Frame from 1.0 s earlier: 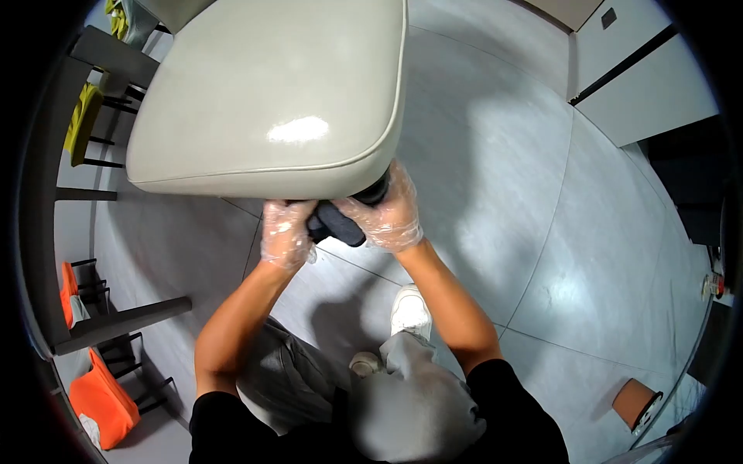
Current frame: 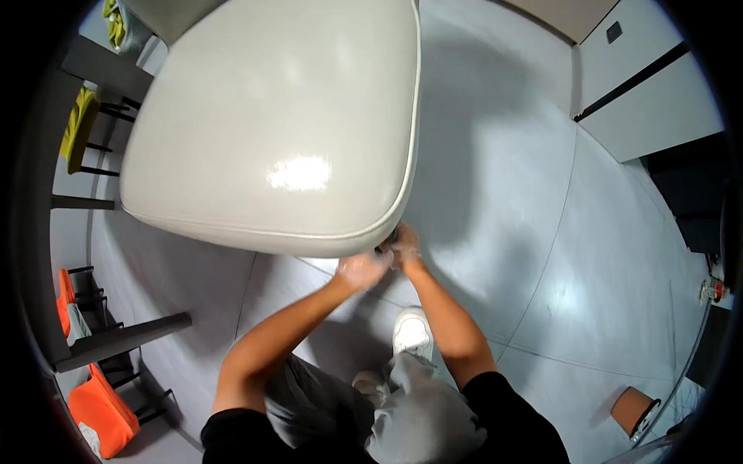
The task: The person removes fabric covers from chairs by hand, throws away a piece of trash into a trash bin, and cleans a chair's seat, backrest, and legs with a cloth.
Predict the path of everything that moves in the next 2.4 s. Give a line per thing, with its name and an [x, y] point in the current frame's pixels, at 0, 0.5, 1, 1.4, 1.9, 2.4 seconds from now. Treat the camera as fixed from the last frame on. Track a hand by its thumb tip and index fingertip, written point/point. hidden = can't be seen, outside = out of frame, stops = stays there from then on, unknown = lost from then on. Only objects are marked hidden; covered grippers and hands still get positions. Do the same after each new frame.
cream leather chair: [284, 122] [284, 122] [284, 122] [361, 112] [276, 141] [317, 144]
dark gray cleaning cloth: [387, 244] [403, 234] [417, 225] [429, 217] [447, 204] hidden
left hand: [392, 253]/[382, 217] [491, 204]/[485, 193] [522, 258]/[521, 246] [496, 282]/[497, 269] [336, 315]/[339, 302] [319, 302]/[323, 289]
right hand: [375, 237]/[381, 222] [441, 214]/[445, 209] [488, 243]/[489, 241] [487, 242]/[488, 240] [425, 139]/[469, 99] [476, 143]/[476, 115]

